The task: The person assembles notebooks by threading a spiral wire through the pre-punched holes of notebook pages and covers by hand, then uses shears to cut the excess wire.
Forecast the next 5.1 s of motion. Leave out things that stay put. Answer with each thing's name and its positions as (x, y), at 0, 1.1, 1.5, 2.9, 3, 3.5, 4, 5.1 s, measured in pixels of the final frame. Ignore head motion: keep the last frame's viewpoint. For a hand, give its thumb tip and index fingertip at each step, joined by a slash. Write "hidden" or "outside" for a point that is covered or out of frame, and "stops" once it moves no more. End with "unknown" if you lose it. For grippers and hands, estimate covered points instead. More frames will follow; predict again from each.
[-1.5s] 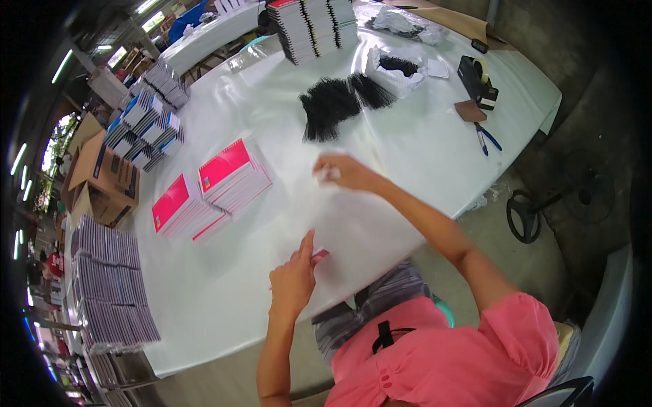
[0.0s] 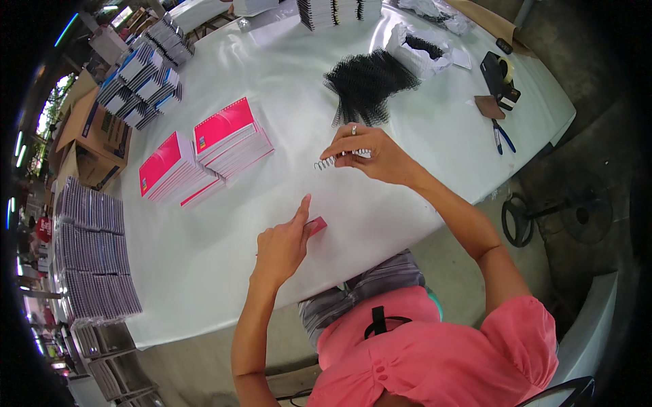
pink notebook: (300, 233) (301, 237) (301, 236) (301, 247) (308, 245) (291, 249) (294, 240) (284, 244)
black spiral wire: (344, 158) (357, 194) (354, 202) (352, 229) (354, 230) (340, 224) (344, 218) (313, 225)
brown rubber pad: (489, 107) (489, 107) (489, 107) (489, 107) (489, 107) (423, 105) (318, 211) (293, 215)
left hand: (312, 226)/(306, 196) (313, 226)/(309, 197) (316, 224)/(310, 195) (313, 242)/(318, 214) (321, 241)/(329, 210) (295, 254)/(278, 210) (303, 238)/(287, 203) (289, 241)/(245, 206)
right hand: (339, 163)/(322, 156) (341, 207)/(331, 197) (338, 207)/(325, 207) (430, 120)/(441, 109) (463, 113)/(480, 101) (416, 116)/(417, 105) (334, 198)/(318, 201) (304, 195)/(292, 205)

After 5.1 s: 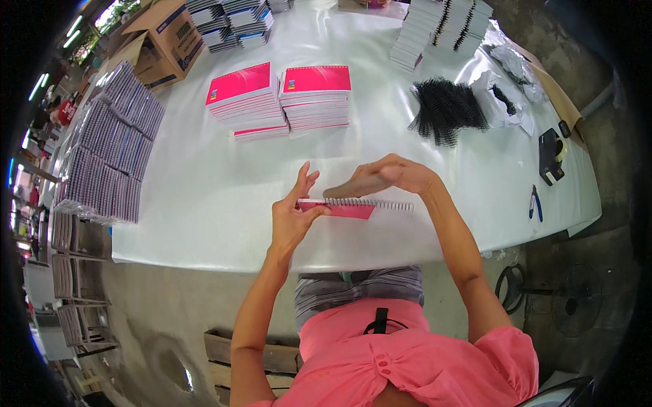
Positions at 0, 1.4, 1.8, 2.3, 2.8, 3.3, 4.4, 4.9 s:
pink notebook: (335, 210) (325, 187) (323, 181) (328, 180) (284, 189) (239, 208) stops
pink notebook: (238, 82) (238, 82) (238, 82) (238, 82) (238, 82) (238, 82) (327, 207) (325, 211)
black spiral wire: (368, 203) (340, 191) (337, 181) (338, 178) (300, 187) (257, 206) stops
brown rubber pad: (359, 186) (379, 169) stops
blue-handled wire shears: (535, 202) (535, 202) (425, 202) (350, 216) (380, 207) (471, 180) stops
left hand: (331, 212)/(306, 161) (324, 220)/(337, 188) (329, 204)/(324, 172) (324, 203)/(324, 168) (290, 209)/(286, 178) (262, 139)/(244, 88) (319, 210)/(274, 178) (354, 210)/(355, 175)
right hand: (376, 173)/(353, 179) (526, 182)/(542, 184) (412, 209)/(413, 190) (345, 228)/(340, 205) (371, 212)/(365, 201) (436, 165)/(444, 146) (345, 210)/(345, 200) (412, 101)/(412, 100)

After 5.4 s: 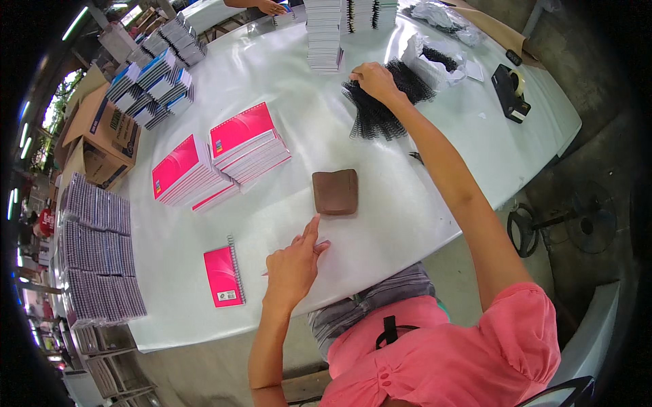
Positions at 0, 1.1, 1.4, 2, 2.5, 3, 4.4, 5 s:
black spiral wire: hidden (377, 227) (375, 231) (355, 210) (346, 209) (344, 231) (337, 246) (318, 255)
brown rubber pad: (335, 191) (335, 191) (335, 191) (335, 191) (335, 191) (335, 191) (314, 238) (295, 247)
left hand: (323, 246)/(314, 214) (326, 240)/(311, 211) (320, 241)/(308, 212) (326, 240)/(311, 210) (324, 241)/(311, 210) (329, 257)/(327, 230) (306, 265)/(268, 220) (305, 267)/(249, 231)
right hand: (354, 75)/(354, 75) (402, 214)/(399, 194) (368, 239)/(359, 224) (347, 216)/(329, 214) (343, 222)/(331, 221) (343, 230)/(331, 217) (327, 234)/(312, 236) (311, 243)/(300, 242)

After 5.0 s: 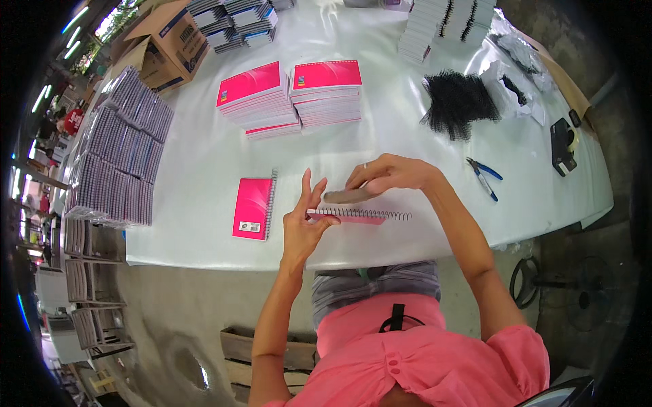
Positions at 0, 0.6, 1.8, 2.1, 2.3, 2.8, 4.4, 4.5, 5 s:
pink notebook: (345, 217) (347, 214) (342, 183) (344, 180) (337, 180) (254, 189) (251, 205) stops
pink notebook cover with pages: (249, 82) (249, 82) (249, 82) (249, 82) (249, 82) (249, 82) (259, 78) (259, 77) (267, 75)
black spiral wire: (365, 214) (353, 203) (350, 180) (352, 177) (345, 177) (231, 196) hidden hidden hidden
brown rubber pad: (352, 194) (377, 166) stops
blue-handled wire shears: (484, 175) (484, 175) (372, 220) (371, 223) (418, 197) (434, 178) stops
left hand: (344, 222)/(304, 168) (336, 216)/(333, 186) (343, 202)/(334, 171) (344, 199)/(338, 168) (333, 194)/(320, 165) (217, 185)/(219, 171) (232, 129)/(214, 110) (231, 126)/(212, 108) (231, 128)/(208, 113)
right hand: (367, 197)/(351, 195) (381, 188)/(376, 165) (373, 233)/(375, 208) (372, 230)/(373, 230) (406, 207)/(405, 198) (271, 207)/(253, 190) (273, 74)/(285, 68) (271, 76)/(285, 69) (279, 74)/(291, 67)

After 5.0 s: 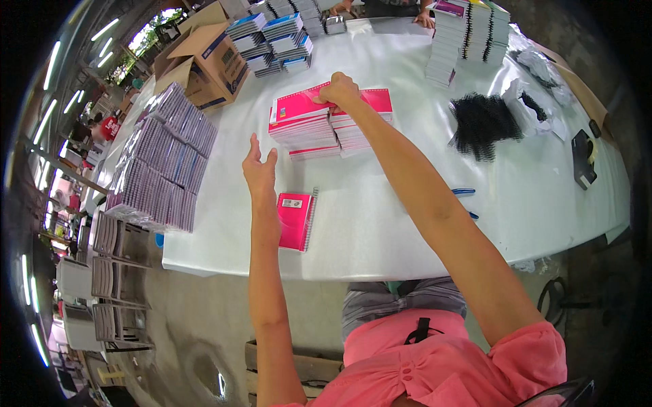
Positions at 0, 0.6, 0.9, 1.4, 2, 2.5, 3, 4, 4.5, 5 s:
pink notebook: hidden hidden hidden (297, 109) (297, 109) (295, 108) (295, 101) (390, 235) (387, 238) (385, 243)
pink notebook cover with pages: (305, 103) (316, 102) (361, 102) stops
left hand: (274, 149)/(252, 135) (310, 120)/(320, 82) (314, 119)/(342, 101) (309, 111)/(330, 99) (307, 111)/(329, 93) (305, 109)/(328, 87) (302, 105)/(310, 72) (387, 234)/(340, 194) (408, 238)/(416, 205) (403, 245)/(412, 212)
right hand: (315, 101)/(326, 95) (323, 99)/(337, 100) (359, 105)/(367, 105) (359, 108)/(363, 110) (341, 114)/(340, 115) (331, 111)/(326, 109) (304, 94)/(316, 103) (398, 244)/(404, 231) (439, 131)/(447, 114) (477, 142)/(477, 118)

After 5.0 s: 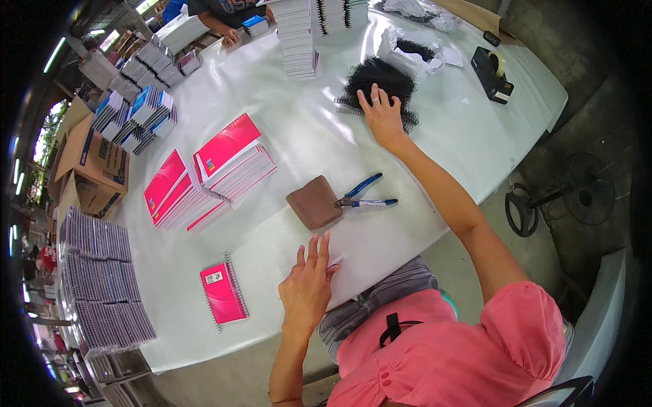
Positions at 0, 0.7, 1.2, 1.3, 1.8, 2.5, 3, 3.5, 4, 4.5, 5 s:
pink notebook: (314, 277) (312, 268) (312, 270) (312, 269) (309, 270) (309, 269) (304, 268) (301, 264) (302, 264) (303, 269) (298, 262)
black spiral wire: hidden (362, 204) (362, 221) (364, 222) (369, 226) (366, 228) (357, 230) (338, 226) (345, 226) (351, 233) (348, 231)
brown rubber pad: (314, 202) (314, 202) (314, 202) (314, 202) (314, 202) (314, 202) (338, 226) (319, 227) (317, 191) stops
blue-handled wire shears: (364, 196) (364, 196) (364, 196) (364, 196) (364, 196) (364, 196) (364, 196) (364, 196) (364, 196) (362, 202) (350, 261)
left hand: (333, 267)/(325, 233) (329, 254)/(318, 221) (332, 253)/(321, 222) (332, 252)/(320, 221) (339, 254)/(327, 223) (339, 260)/(334, 235) (323, 260)/(292, 219) (318, 256)/(279, 216) (317, 254)/(301, 228) (328, 257)/(316, 225) (327, 252)/(315, 223)
right hand: (371, 115)/(360, 91) (358, 209)/(345, 207) (349, 234)/(335, 230) (349, 236)/(337, 234) (345, 242)/(345, 238) (349, 244)/(339, 240) (347, 219)/(330, 216) (331, 219)/(318, 221) (328, 251)/(322, 236) (370, 209)/(360, 185) (350, 270)/(360, 246)

